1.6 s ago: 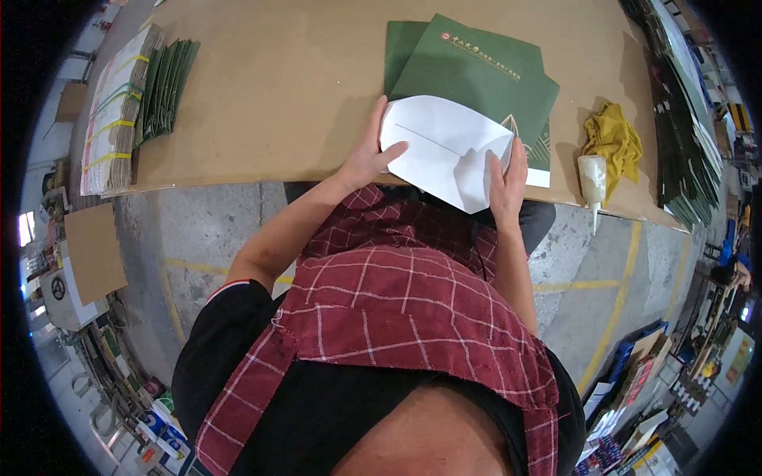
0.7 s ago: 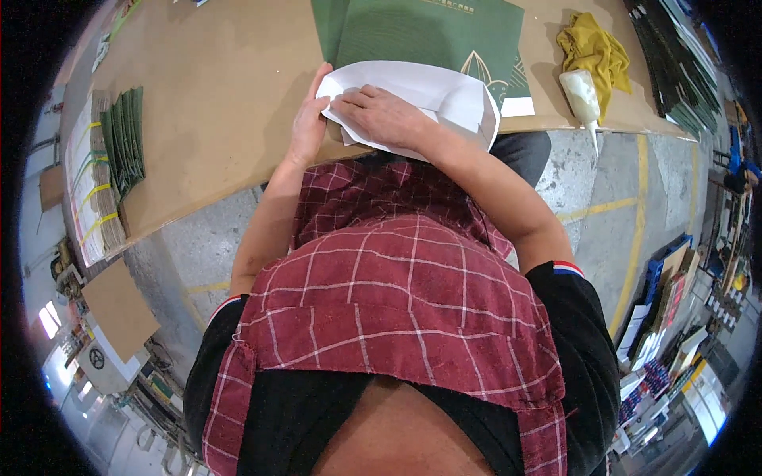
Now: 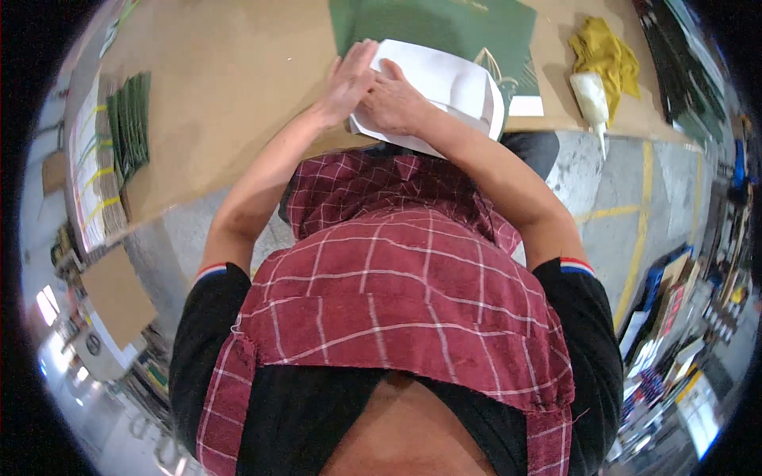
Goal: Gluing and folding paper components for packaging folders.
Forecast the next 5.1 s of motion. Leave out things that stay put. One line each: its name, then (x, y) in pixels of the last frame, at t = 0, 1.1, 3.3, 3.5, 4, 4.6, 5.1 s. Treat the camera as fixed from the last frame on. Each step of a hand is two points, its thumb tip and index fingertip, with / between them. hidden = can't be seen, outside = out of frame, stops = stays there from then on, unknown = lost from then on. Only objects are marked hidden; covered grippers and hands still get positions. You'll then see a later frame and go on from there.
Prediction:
green paper bag with white folded bottom: (435, 59) (403, 75) (419, 58) (416, 59) (421, 58) (425, 56) (420, 49)
white glue squeeze bottle: (591, 101) (591, 101) (591, 101) (591, 101) (591, 101) (609, 85) (421, 59)
left hand: (373, 74)/(371, 43) (379, 126)/(356, 89) (362, 97)/(360, 75) (360, 91)/(355, 74) (354, 87)/(353, 74) (358, 96)/(354, 73) (357, 92)/(357, 67)
right hand: (365, 111)/(353, 96) (458, 143)/(471, 111) (481, 86)/(474, 69) (480, 85)/(482, 70) (489, 83)/(492, 71) (606, 70)/(607, 63) (430, 61)/(441, 25)

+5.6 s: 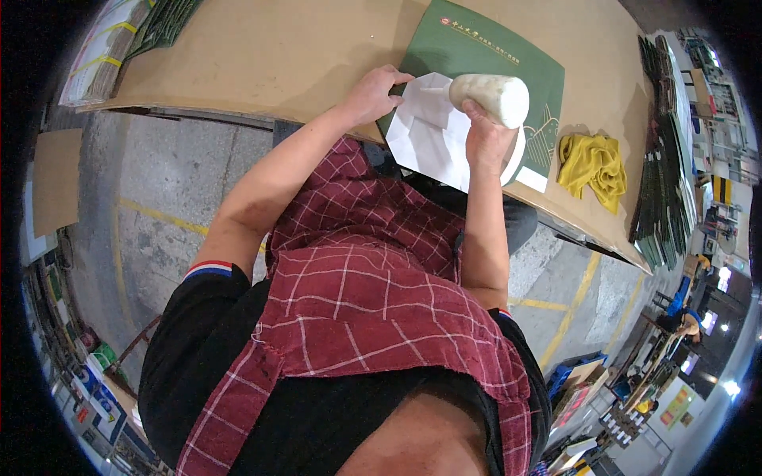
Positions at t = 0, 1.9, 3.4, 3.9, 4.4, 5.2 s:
white glue squeeze bottle: (488, 99) (570, 172) (467, 115) (464, 121) (472, 137) (499, 174)
left hand: (402, 101)/(412, 79) (390, 98)/(400, 75) stops
right hand: (464, 102)/(490, 82) (566, 167)/(581, 165) (455, 111)/(471, 100) (447, 117)/(463, 105) (450, 134)/(471, 120) (485, 166)/(503, 157)

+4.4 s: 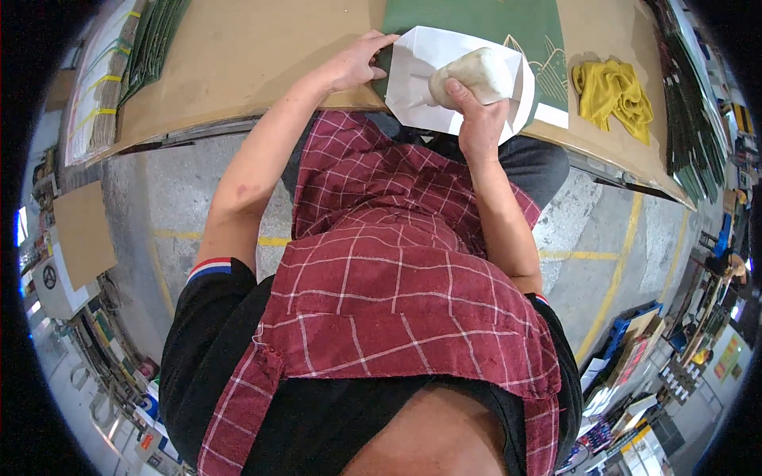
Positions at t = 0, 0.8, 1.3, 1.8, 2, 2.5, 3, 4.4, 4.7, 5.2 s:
white glue squeeze bottle: (470, 79) (511, 112) (546, 133) (563, 149) (587, 166) (580, 154) (563, 128) (573, 158) (558, 159) (581, 153)
left hand: (382, 73)/(399, 39) (381, 70)/(397, 36) (379, 73)/(393, 36) (378, 71)/(391, 37) (375, 71)/(388, 36) (371, 73)/(393, 30) (369, 72)/(396, 32) (479, 96)/(495, 98) stops
right hand: (449, 82)/(468, 64) (495, 108)/(512, 96) (532, 125)/(551, 118) (560, 141)/(572, 135) (586, 155)/(591, 150) (595, 159)/(583, 139) (579, 136)/(563, 112) (568, 152)/(582, 147) (553, 154)/(567, 147) (577, 143)/(588, 141)

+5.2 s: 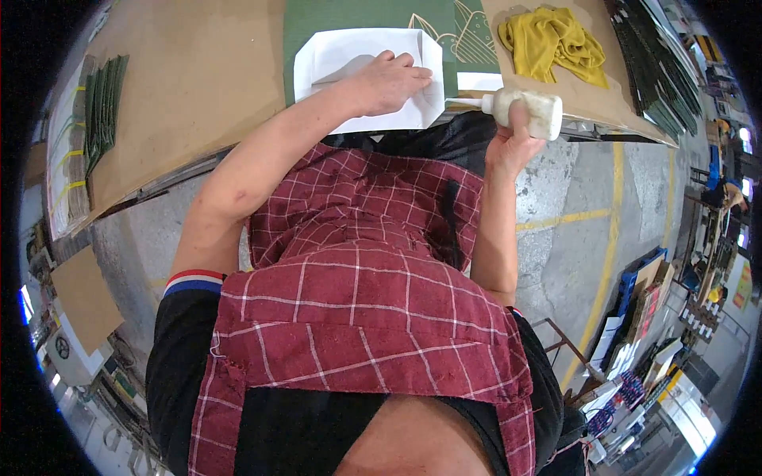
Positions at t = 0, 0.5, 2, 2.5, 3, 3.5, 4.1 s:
white glue squeeze bottle: (522, 112) (561, 106) (574, 82) stops
left hand: (400, 82)/(424, 81) (410, 87)/(422, 79) (304, 140)/(316, 81) (309, 132)/(310, 82) (305, 134)/(300, 106) (305, 130)/(300, 108) (296, 126)/(290, 117)
right hand: (517, 103)/(531, 97) (571, 98)/(562, 93) (478, 105)/(448, 73) (453, 116)/(441, 82) (455, 118)/(441, 85) (451, 110)/(441, 88) (453, 110)/(443, 89)

